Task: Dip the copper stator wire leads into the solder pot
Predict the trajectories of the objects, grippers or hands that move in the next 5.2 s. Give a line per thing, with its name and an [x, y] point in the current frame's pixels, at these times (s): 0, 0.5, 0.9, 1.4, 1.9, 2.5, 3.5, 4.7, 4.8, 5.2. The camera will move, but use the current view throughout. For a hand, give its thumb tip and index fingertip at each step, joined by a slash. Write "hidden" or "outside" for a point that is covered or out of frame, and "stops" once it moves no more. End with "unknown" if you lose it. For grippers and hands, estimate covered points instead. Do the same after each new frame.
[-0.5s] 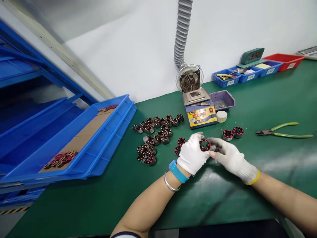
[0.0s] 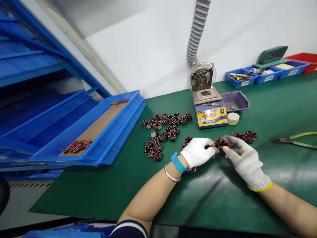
ring stator with red copper windings: [222, 144] [227, 143] [227, 142] [228, 142] [229, 143] hidden [197, 83] [198, 81] [197, 81] [199, 83]
left hand: [213, 149]/[213, 151] [214, 139]/[210, 148] [234, 155]/[230, 148] [210, 133]/[205, 135] [226, 153]/[216, 151] [214, 141]/[205, 135] [215, 148]/[205, 138] [216, 149]/[205, 137] [216, 146]/[204, 132] [202, 132]/[184, 120]

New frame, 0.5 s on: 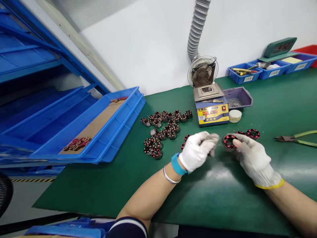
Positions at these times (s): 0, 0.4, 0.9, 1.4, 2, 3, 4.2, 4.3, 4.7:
ring stator with red copper windings: [229, 141] [230, 141] [231, 141] [232, 142] hidden [198, 78] [199, 76] [198, 76] [201, 78]
left hand: [216, 137]/[211, 147] [237, 155]/[233, 146] [211, 131]/[206, 133] [229, 152]/[217, 150] [216, 139]/[206, 133] [217, 147]/[206, 136] [217, 148]/[206, 135] [218, 145]/[205, 130] [203, 130]/[185, 117]
right hand: [233, 138]/[230, 135] [230, 142]/[229, 132] [229, 143]/[231, 133] [230, 144]/[232, 134] unknown

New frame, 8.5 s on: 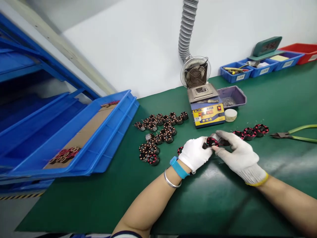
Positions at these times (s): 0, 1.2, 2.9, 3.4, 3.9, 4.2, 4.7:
ring stator with red copper windings: [213, 141] [224, 131] hidden [201, 112] [203, 79] [201, 85] [201, 80]
left hand: [210, 147]/[212, 143] [202, 134]/[201, 142] [202, 134]/[188, 121] [204, 129]/[192, 120] [212, 133]/[202, 123] stops
right hand: [214, 145]/[216, 132] [223, 133]/[226, 122] unknown

